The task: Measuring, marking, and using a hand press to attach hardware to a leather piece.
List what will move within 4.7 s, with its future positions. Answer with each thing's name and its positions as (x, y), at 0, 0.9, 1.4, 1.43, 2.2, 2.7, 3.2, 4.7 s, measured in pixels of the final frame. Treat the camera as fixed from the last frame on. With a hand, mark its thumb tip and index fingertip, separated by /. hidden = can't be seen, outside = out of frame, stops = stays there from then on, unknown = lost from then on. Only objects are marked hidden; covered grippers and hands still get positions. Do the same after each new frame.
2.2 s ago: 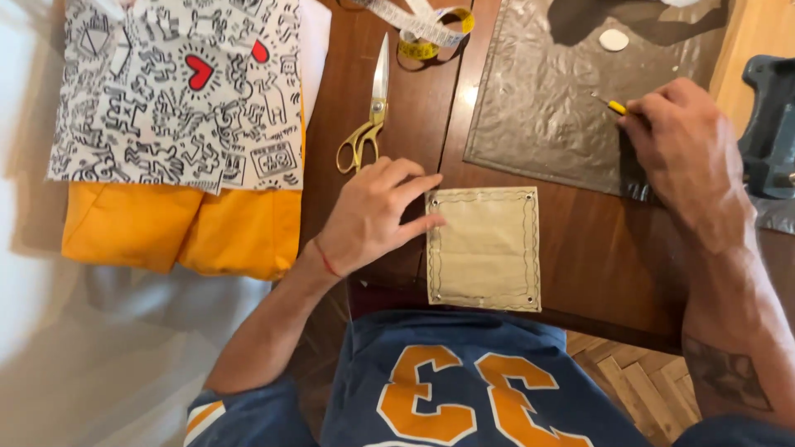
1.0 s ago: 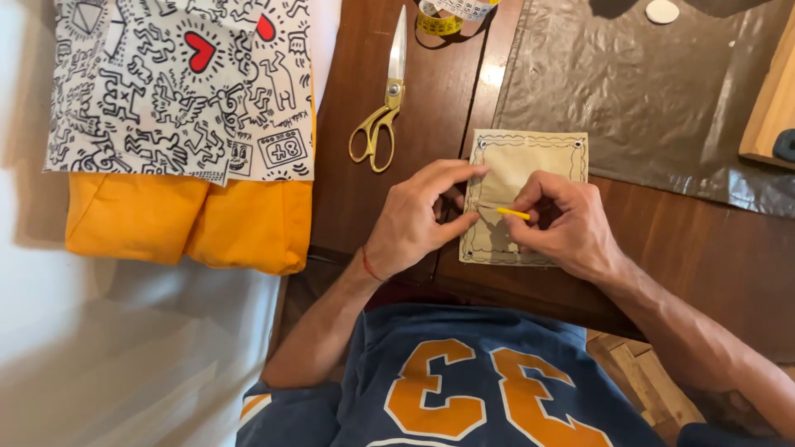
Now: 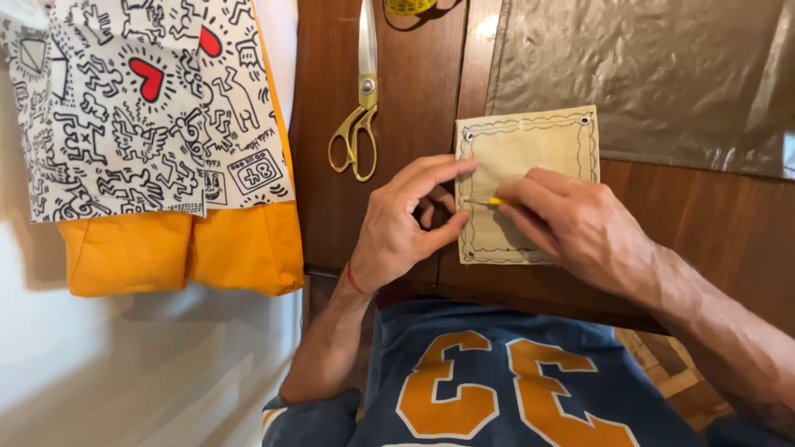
beige stitched leather square: (527, 184) (530, 179) (530, 182) (531, 181) (519, 210) (505, 203) (500, 205) (511, 189)
yellow seam ripper: (492, 201) (490, 197) (492, 197) (492, 196) (499, 273) (494, 225) (498, 224) (476, 210)
left hand: (470, 214)/(473, 163) (488, 210)/(481, 158) (489, 209)/(483, 154) (490, 209)/(484, 154) (481, 183)/(488, 112) (453, 216)/(421, 178) (436, 206)/(426, 202) (463, 230)/(461, 189)
right hand: (512, 205)/(505, 204) (503, 202)/(494, 198) (505, 197)/(495, 197) (505, 197)/(495, 197) (504, 282)/(490, 266) (494, 233)/(497, 238) (499, 227)/(502, 232) (482, 217)/(474, 207)

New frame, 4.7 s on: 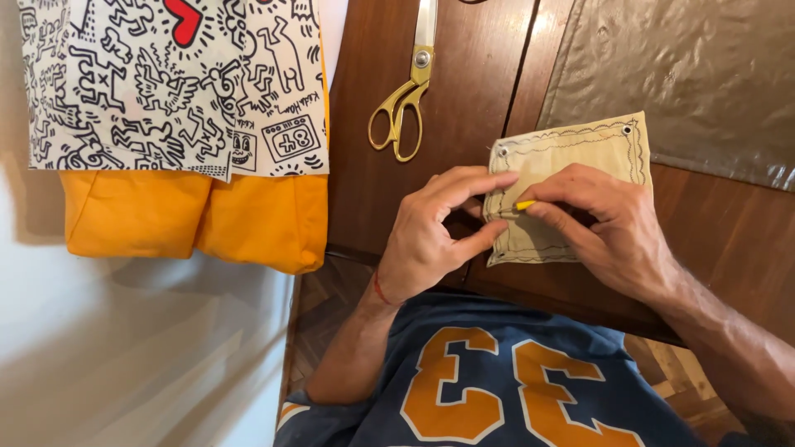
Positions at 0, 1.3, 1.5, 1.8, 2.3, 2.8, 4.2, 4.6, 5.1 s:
beige stitched leather square: (569, 186) (566, 211) (556, 217) (544, 211) stops
yellow seam ripper: (523, 205) (531, 284) (580, 251) (543, 239) (530, 229) (530, 227) (505, 229) (502, 227) (498, 229)
left hand: (509, 225)/(517, 181) (528, 154)/(567, 93) (501, 180)/(496, 127) (496, 197)/(460, 141) (486, 210)/(470, 208) (485, 209)/(471, 207) (507, 237)/(515, 193) (508, 238)/(518, 192) (501, 235)/(517, 194)
right hand: (529, 212)/(520, 201) (545, 294)/(529, 283) (580, 266)/(567, 255) (549, 251)/(544, 241) (522, 228)/(520, 226) (525, 226)/(520, 219) (515, 236)/(506, 219) (512, 237)/(503, 220) (507, 238)/(501, 220)

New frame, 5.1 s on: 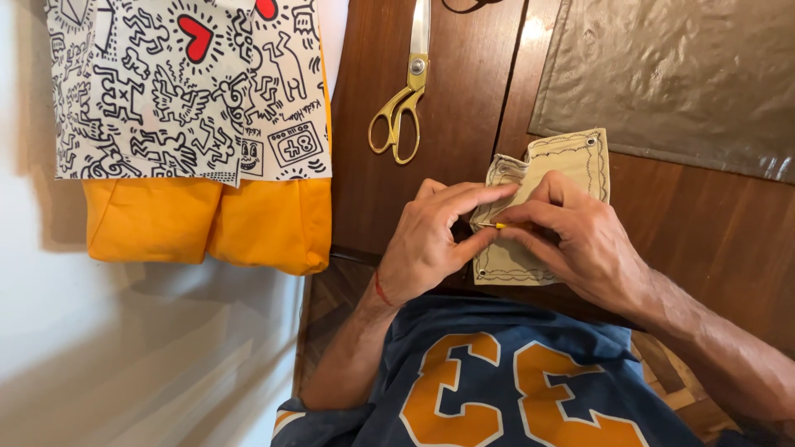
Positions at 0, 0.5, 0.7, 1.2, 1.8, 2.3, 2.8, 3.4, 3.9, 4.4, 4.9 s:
beige stitched leather square: (542, 206) (544, 209) (547, 206) (521, 186) (517, 202) (532, 249) (519, 239) (507, 228) stops
yellow seam ripper: (498, 226) (508, 231) (527, 235) (594, 267) (634, 228) (650, 221) (549, 232) (535, 229) (533, 228) (532, 225) (523, 221)
left hand: (501, 231)/(514, 190) (506, 235)/(512, 184) (506, 234)/(508, 179) (484, 267)/(463, 231) (586, 196)/(614, 116) (542, 204)/(561, 152) (510, 202)/(511, 167) (492, 198)/(497, 185) (494, 197)/(497, 183) (496, 197)/(499, 185) (491, 200)/(487, 163)
right hand: (507, 234)/(501, 217) (508, 236)/(506, 219) (526, 241)/(524, 218) (583, 267)/(583, 254) (613, 216)/(614, 218) (618, 218)/(617, 209) (539, 242)/(547, 234) (520, 227)/(533, 223) (519, 225)/(530, 224) (520, 223)/(532, 223) (509, 218)/(512, 216)

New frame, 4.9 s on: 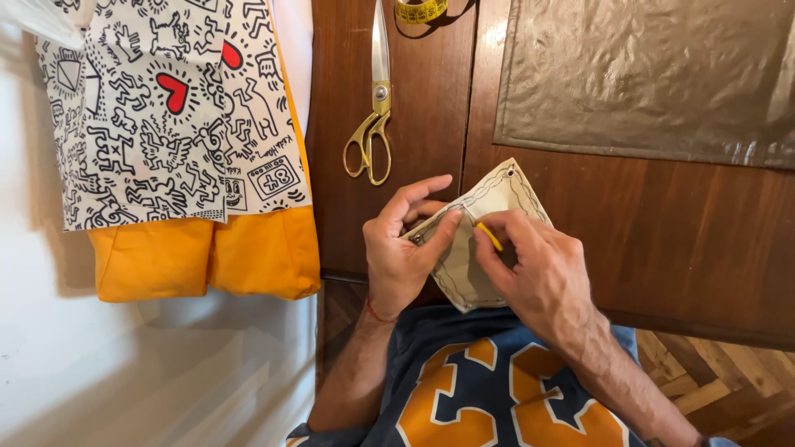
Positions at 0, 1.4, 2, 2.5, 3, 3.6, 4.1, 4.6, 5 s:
beige stitched leather square: (475, 236) (483, 239) (479, 240) (490, 255) (531, 172) (528, 172) (528, 172) (533, 170) (534, 176)
yellow seam ripper: (487, 233) (475, 224) (481, 229) (522, 95) outside outside stops
left hand: (458, 215)/(449, 180) (463, 215)/(456, 166) (456, 213)/(438, 157) (496, 215)/(504, 175) (522, 118)/(556, 66) (470, 53)/(472, 28) (528, 113)/(526, 79) (532, 100)/(530, 94) (540, 112)/(532, 97)
right hand: (479, 230)/(481, 227) (468, 226)/(480, 228) (478, 237)/(485, 234) (600, 149)/(584, 120) outside outside outside (545, 103)/(552, 93) (546, 107)/(557, 86)

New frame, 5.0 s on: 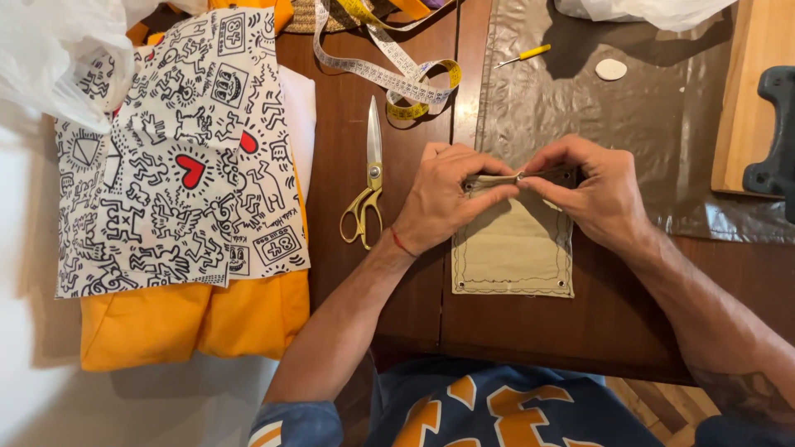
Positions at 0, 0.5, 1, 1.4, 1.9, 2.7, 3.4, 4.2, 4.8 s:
beige stitched leather square: (513, 238) (549, 253) (542, 282) (574, 315) (593, 326) (702, 363) (758, 440) (794, 330) outside
small metal eyelet: (518, 178) (551, 225) (601, 353) (648, 412) (688, 421) (694, 366) (740, 321) (784, 279) (786, 262)
left hand: (516, 189)/(509, 177) (537, 240)/(545, 229) (589, 365)/(595, 364) (643, 437)/(649, 427) (690, 443)/outside outside/(758, 427) outside outside outside
right hand: (519, 183)/(527, 168) (552, 236)/(606, 218) (596, 371)/(674, 398) (645, 414)/(661, 400) (678, 413)/(698, 407) (713, 350)/(705, 355) (747, 432)/outside (766, 278)/(779, 264) (768, 259)/(765, 263)

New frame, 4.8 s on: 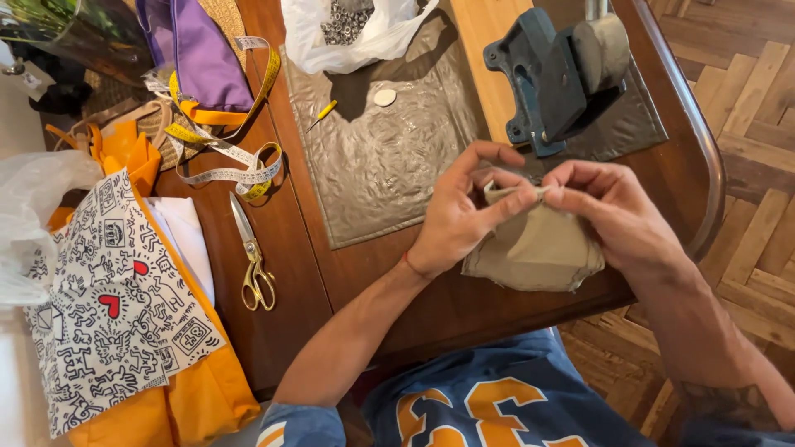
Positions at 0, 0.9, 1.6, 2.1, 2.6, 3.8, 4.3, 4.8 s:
beige stitched leather square: (534, 242) (559, 191) (550, 195) (553, 195) (551, 199) (539, 194) stops
hand press with metal lever: (556, 77) (556, 77) (556, 77) (555, 82) (550, 94) (568, 71) (550, 81) hidden
left hand: (534, 195)/(522, 165) (542, 141)/(545, 124) (556, 145)/(550, 131) (561, 142)/(552, 125) (550, 145)/(542, 132) outside/(531, 1) outside/(523, 4) (482, 15)/(510, 18)
right hand: (545, 192)/(548, 195) (565, 125)/(557, 109) unknown

